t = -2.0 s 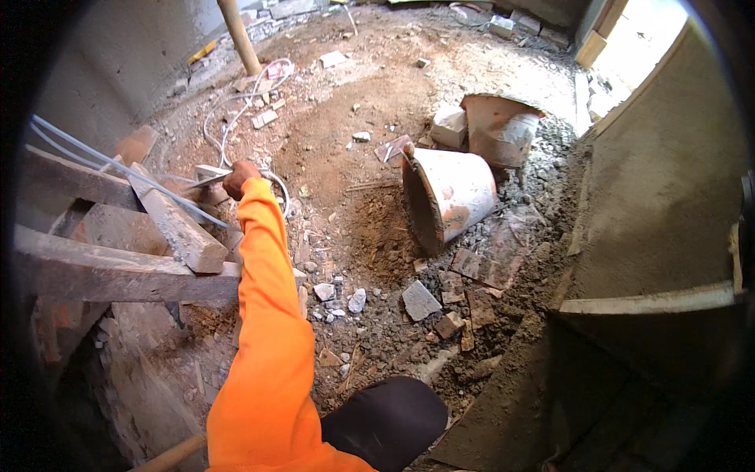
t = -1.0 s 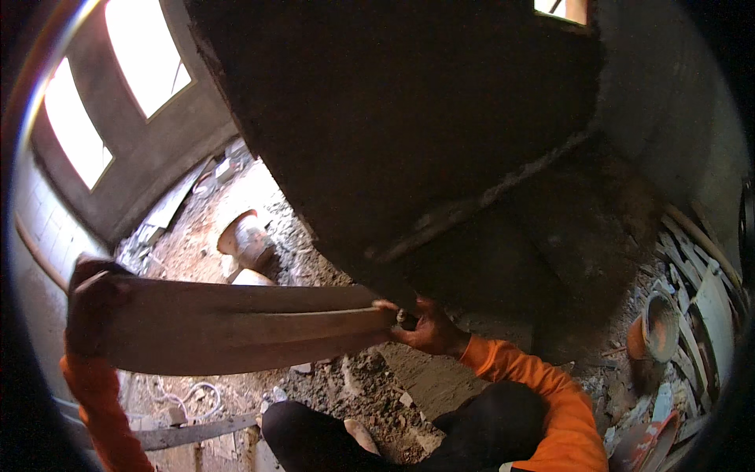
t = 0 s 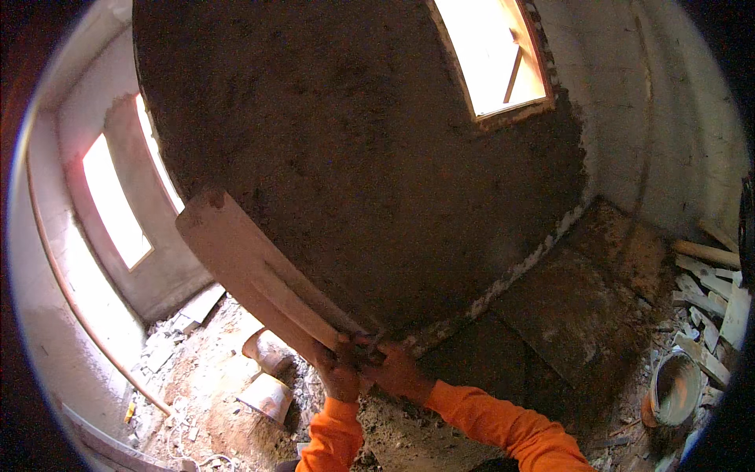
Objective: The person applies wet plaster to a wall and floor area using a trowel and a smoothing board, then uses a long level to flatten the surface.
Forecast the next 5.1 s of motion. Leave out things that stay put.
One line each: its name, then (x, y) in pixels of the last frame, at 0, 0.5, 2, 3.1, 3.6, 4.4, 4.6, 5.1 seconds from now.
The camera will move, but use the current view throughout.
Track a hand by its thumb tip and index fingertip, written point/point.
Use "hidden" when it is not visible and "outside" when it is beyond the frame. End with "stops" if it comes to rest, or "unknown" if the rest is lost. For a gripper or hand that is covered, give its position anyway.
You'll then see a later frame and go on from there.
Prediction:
long wooden plastering float: (269, 283) (290, 200) (332, 70) (351, 139) (382, 156) (376, 323) (389, 362) (349, 368)
metal trowel: (368, 346) (486, 419) (575, 378) (573, 388) (584, 393) (552, 412) (514, 408) (463, 386)
left hand: (336, 339)/(331, 331) (312, 229)/(307, 231) (349, 57)/(346, 81) (352, 160)/(339, 153) (385, 153)/(373, 151) (378, 330)/(374, 325) (373, 376)/(368, 372) (337, 409)/(327, 404)
right hand: (355, 364)/(361, 349) (474, 390)/(474, 390) (545, 411)/(547, 414) (542, 414)/(541, 419) (547, 421)/(547, 426) (522, 443)/(528, 440) (502, 442)/(509, 440) (471, 390)/(471, 385)

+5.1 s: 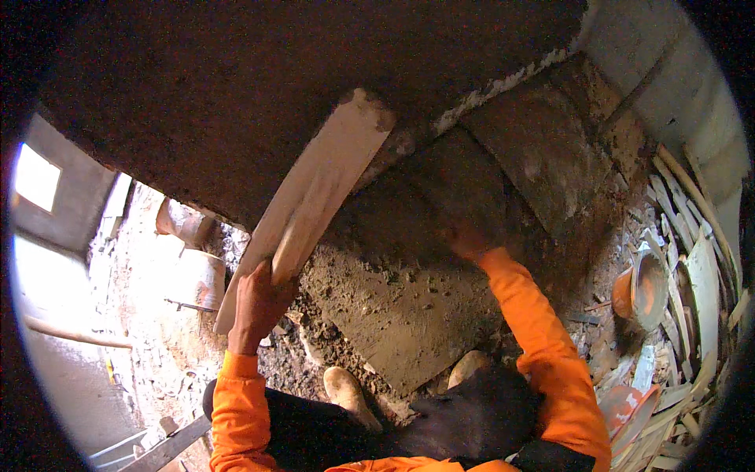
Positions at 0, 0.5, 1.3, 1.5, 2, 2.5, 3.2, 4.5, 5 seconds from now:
long wooden plastering float: (301, 206) (331, 191) (309, 127) (240, 107) (141, 122) (69, 174) (80, 140) hidden hidden
metal trowel: (446, 218) (445, 223) (508, 167) (644, 74) (503, 25) outside hidden hidden hidden
left hand: (295, 278)/(278, 274) (312, 270)/(295, 261) (331, 236)/(314, 223) (293, 238)/(283, 227) (224, 253)/(218, 250) (160, 277)/(158, 279) (179, 267)/(178, 265) unknown
right hand: (457, 224)/(456, 217) (440, 225)/(437, 237) (521, 210)/(503, 214) (618, 158)/(606, 133) (521, 79)/(522, 53) unknown

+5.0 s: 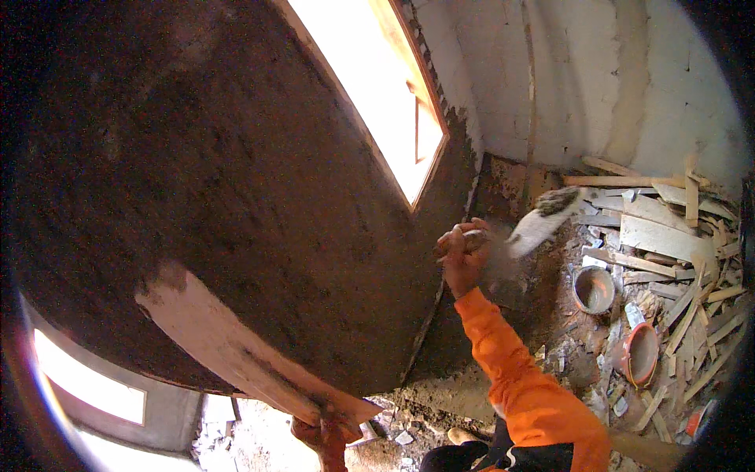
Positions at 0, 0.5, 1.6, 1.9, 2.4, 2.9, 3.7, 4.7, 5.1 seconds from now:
long wooden plastering float: (245, 358) (258, 275) (336, 194) (310, 196) (355, 222) (276, 184) (370, 246) (348, 201) (324, 178)
metal trowel: (531, 230) (552, 311) (552, 220) (588, 229) (551, 223) (571, 217) (579, 248) (576, 229) (571, 221)
left hand: (327, 406)/(322, 413) (336, 337)/(328, 337) (392, 196)/(380, 205) (381, 197)/(371, 207) (390, 217)/(380, 226) (359, 203)/(344, 200) (405, 243)/(400, 252) (375, 217)/(373, 228) (360, 204)/(358, 216)
right hand: (452, 237)/(459, 221) (562, 350)/(568, 340) (581, 239)/(582, 233) (607, 239)/(609, 235) (580, 237)/(579, 232) (598, 229)/(597, 224) (606, 259)/(604, 253) (602, 236)/(601, 232) (596, 229)/(598, 226)

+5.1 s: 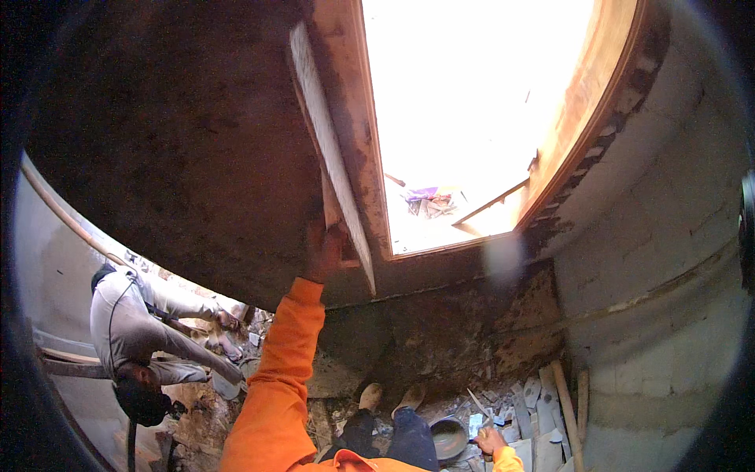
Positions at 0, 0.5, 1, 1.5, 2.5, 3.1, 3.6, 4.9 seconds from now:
long wooden plastering float: (333, 163) (254, 118) (290, 187) (266, 249) (194, 446) (203, 422) (230, 450) (232, 416)
metal trowel: (480, 407) (475, 397) (475, 401) (485, 407) (443, 376) (302, 398) (255, 372) (389, 356)
bucket full of mortar: hidden hidden (257, 375) (257, 375) (257, 375) (257, 375) (257, 375) (364, 369)
left hand: (328, 223)/(324, 225) (203, 115)/(211, 117) (330, 281)/(320, 268) (304, 301)/(299, 299) (221, 442)/(220, 442) (211, 396)/(210, 399) (242, 447)/(244, 454) (250, 425)/(244, 422)
right hand: (474, 438)/(482, 436) (471, 430)/(479, 428) (473, 433)/(480, 434) (492, 438)/(496, 436) (466, 393)/(470, 385) (312, 430)/(322, 418) (263, 397)/(264, 397) (363, 369)/(363, 373)

